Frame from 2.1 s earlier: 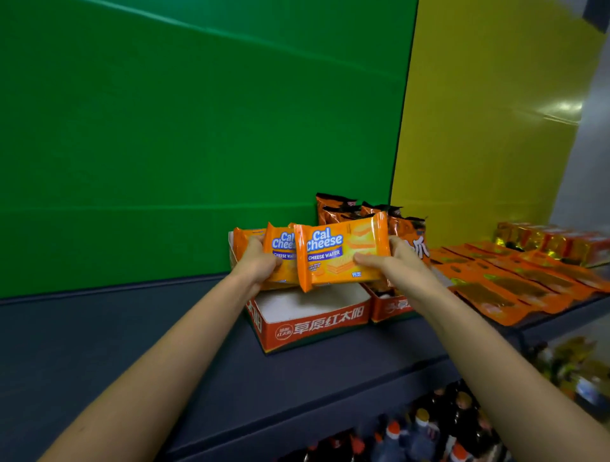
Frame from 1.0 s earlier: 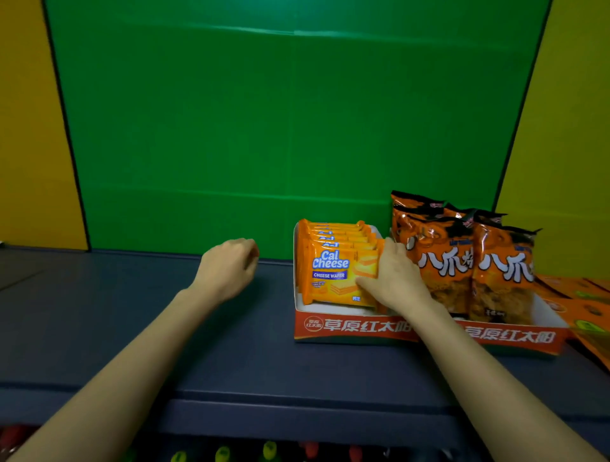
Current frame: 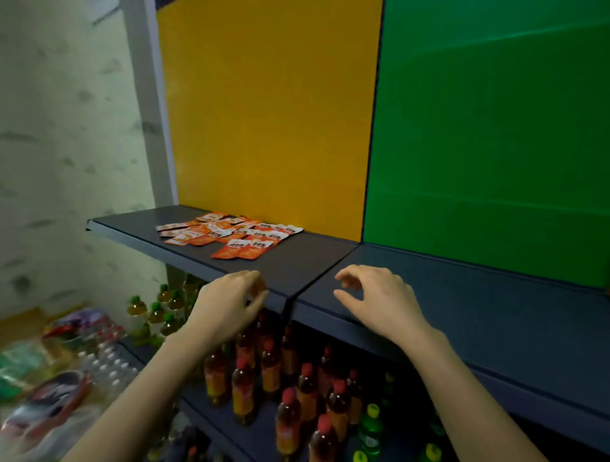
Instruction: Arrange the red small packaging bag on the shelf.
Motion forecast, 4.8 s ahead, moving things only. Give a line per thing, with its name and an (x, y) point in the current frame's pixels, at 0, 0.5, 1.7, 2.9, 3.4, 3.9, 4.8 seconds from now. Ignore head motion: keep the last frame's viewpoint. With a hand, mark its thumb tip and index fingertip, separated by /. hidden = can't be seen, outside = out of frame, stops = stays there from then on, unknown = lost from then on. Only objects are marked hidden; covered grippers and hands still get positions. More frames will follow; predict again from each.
red and white snack packet: (252, 251) (252, 251) (259, 255) (291, 237) (305, 240) (309, 240) (313, 239)
red and white snack packet: hidden (271, 237) (271, 237) (282, 222) (298, 221) (303, 222) (308, 225)
red and white snack packet: (230, 250) (230, 250) (235, 246) (261, 235) (268, 242) (267, 233) (291, 232)
red and white snack packet: hidden hidden (243, 226) hidden hidden hidden (286, 217)
left hand: (272, 282)/(266, 281) (201, 269)/(198, 271) (232, 241)/(233, 228) (253, 228)/(250, 229) (264, 236)/(255, 223) (267, 229)/(268, 227) (290, 229)/(289, 223)
right hand: (333, 286)/(332, 272) (245, 263)/(252, 258) (246, 247)/(270, 240) (278, 231)/(286, 230) (292, 230)/(303, 230) (297, 230)/(308, 230) (301, 231)/(315, 233)

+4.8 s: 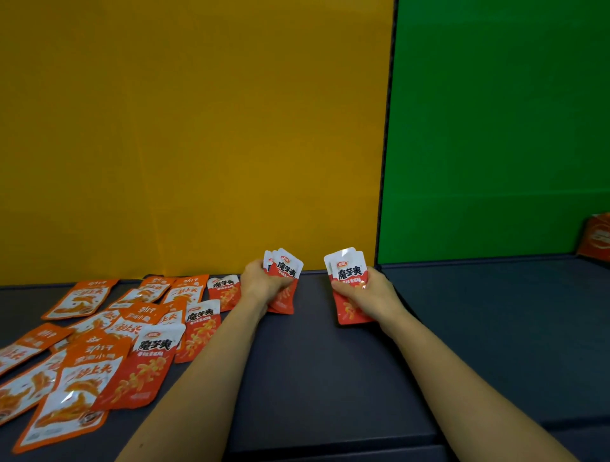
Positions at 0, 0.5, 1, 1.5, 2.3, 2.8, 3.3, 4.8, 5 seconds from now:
red and white snack packet: (353, 288) (468, 281) (453, 282) (468, 266) (466, 280) stops
red and white snack packet: (332, 267) (440, 273) (432, 287) stops
red and white snack packet: (284, 281) (312, 270) (394, 262) (389, 269) (433, 275) (487, 251) (497, 283) (492, 276) (492, 276)
red and white snack packet: (270, 261) (295, 260) (381, 251) (413, 279) (426, 284) (429, 283) (435, 287) (469, 325) (475, 325)
red and white snack packet: hidden hidden hidden hidden hidden hidden (481, 259) (545, 318) (554, 319)
left hand: (293, 280)/(278, 269) (330, 264)/(320, 262) (419, 257)/(403, 255) (412, 261)/(409, 262) (454, 269)/(457, 269) (444, 268)/(442, 271) (454, 272)/(450, 277) (474, 300)/(454, 308) (476, 292)/(454, 297)
right hand: (332, 282)/(344, 275) (450, 273)/(450, 275) (444, 274)/(448, 274) (464, 253)/(462, 264) (457, 263)/(463, 282) (502, 244)/(514, 256) (511, 264)/(519, 274) (525, 302)/(537, 315) (526, 293)/(538, 305)

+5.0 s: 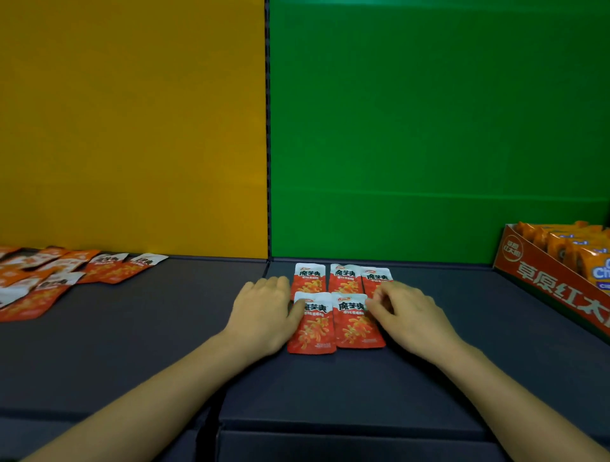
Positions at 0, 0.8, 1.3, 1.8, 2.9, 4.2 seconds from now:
red and white snack packet: hidden hidden outside outside (90, 261) (76, 247)
red and white snack packet: (46, 294) (46, 294) (42, 297) (66, 293) (132, 263) (153, 245)
red and white snack packet: (100, 267) (100, 267) (100, 267) (100, 267) hidden (126, 227)
red and white snack packet: (133, 268) (133, 268) (133, 268) (133, 268) hidden (80, 268)
left hand: (305, 287)/(289, 291) (10, 281)/(0, 280) outside outside (116, 262)/(110, 255) (129, 243)/(125, 236)
right hand: (364, 294)/(375, 309) (89, 274)/(93, 280) (14, 284)/(83, 281) (59, 287)/(70, 288) (126, 256)/(160, 252) (149, 242)/(153, 234)

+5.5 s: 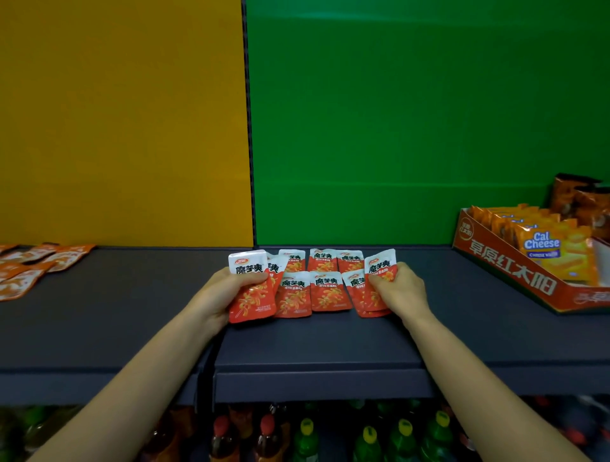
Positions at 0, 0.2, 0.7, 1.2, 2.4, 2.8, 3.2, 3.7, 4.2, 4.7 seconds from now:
red and white snack packet: (251, 286) (251, 289) (218, 298) (222, 302) (335, 322) stops
red and white snack packet: (380, 281) (385, 279) (290, 318) (282, 328) (290, 348) (290, 348) (288, 341) (285, 331) (291, 325) (294, 323)
red and white snack packet: (276, 270) (279, 270) (246, 276) (252, 277) (390, 321) (382, 324) (383, 326) (380, 324) (377, 325) (371, 327)
left hand: (271, 277)/(268, 268) (271, 280)/(269, 270) (239, 282)/(236, 272) (245, 283)/(240, 276) (340, 303)/(313, 302) (342, 302)/(309, 309) (312, 310)/(286, 301) (298, 380)/(291, 302) (277, 322)/(266, 300) outside
right hand: (370, 272)/(381, 272) (384, 264)/(382, 270) (288, 298)/(307, 281) (284, 301)/(309, 291) (393, 301)/(405, 328) (386, 301)/(402, 323) (386, 305)/(397, 303) (383, 313)/(385, 300) (357, 296)/(358, 287) (87, 337)/(92, 331)

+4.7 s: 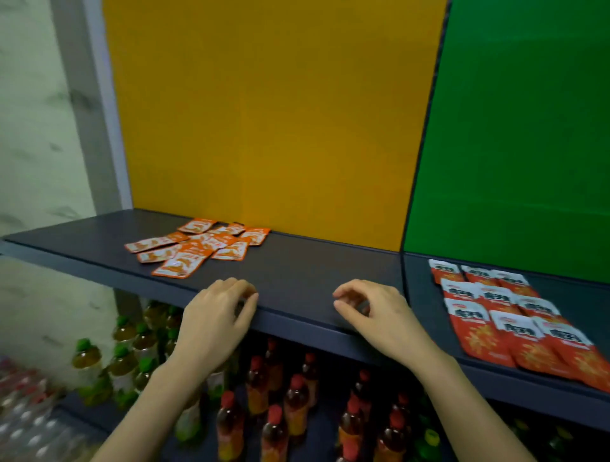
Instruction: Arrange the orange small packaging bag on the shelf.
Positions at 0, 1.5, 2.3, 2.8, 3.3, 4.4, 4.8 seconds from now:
orange and white snack packet: (184, 261) (172, 249) (212, 242) (223, 239) (271, 249) outside outside
orange and white snack packet: (232, 250) (232, 250) (221, 252) (229, 244) (275, 244) outside (574, 294)
orange and white snack packet: (155, 242) (144, 237) (162, 247) (151, 238) (213, 231) (541, 264) (548, 251)
orange and white snack packet: (160, 253) (160, 253) (186, 256) (156, 261) (230, 256) (548, 297) (551, 277)
left hand: (258, 294)/(253, 301) (160, 247)/(152, 236) (181, 249)/(174, 236) (171, 236)/(165, 228) (228, 230)/(235, 233) (528, 260)/(533, 268) (531, 249)/(533, 256)
right hand: (334, 299)/(331, 295) (180, 254)/(212, 245) (219, 246)/(249, 247) (232, 243)/(250, 245) (289, 247)/(300, 246) outside (589, 291)/(588, 295)

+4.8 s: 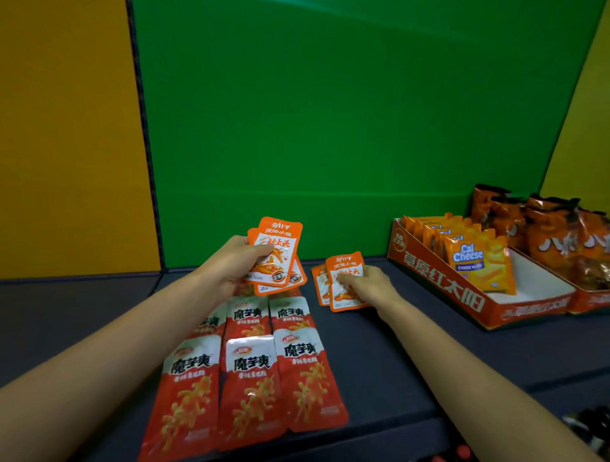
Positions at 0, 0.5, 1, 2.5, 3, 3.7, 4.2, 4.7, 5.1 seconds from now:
orange and white snack packet: (347, 281) (342, 278) (354, 272) (394, 262) (394, 275) (397, 280) (425, 286) hidden hidden
orange and white snack packet: (321, 285) (319, 280) (368, 280) (368, 280) (368, 280) (368, 280) (368, 280) hidden hidden
orange and white snack packet: (275, 251) (288, 243) (297, 242) (347, 283) (351, 311) (356, 320) (350, 339) hidden hidden
orange and white snack packet: (291, 278) (285, 270) (289, 268) (336, 281) (318, 276) (318, 276) (318, 276) (318, 276) hidden
left hand: (275, 247)/(277, 254) (278, 239)/(281, 246) (286, 240)/(288, 246) (336, 272)/(330, 269) (346, 292)/(327, 281) (342, 287)/(319, 275) (195, 295)/(179, 302) outside unknown
right hand: (337, 276)/(338, 279) (332, 270)/(349, 278) (345, 251)/(356, 271) (394, 245)/(391, 248) (399, 273)/(400, 262) (398, 273)/(401, 259) (284, 279)/(270, 267) outside outside

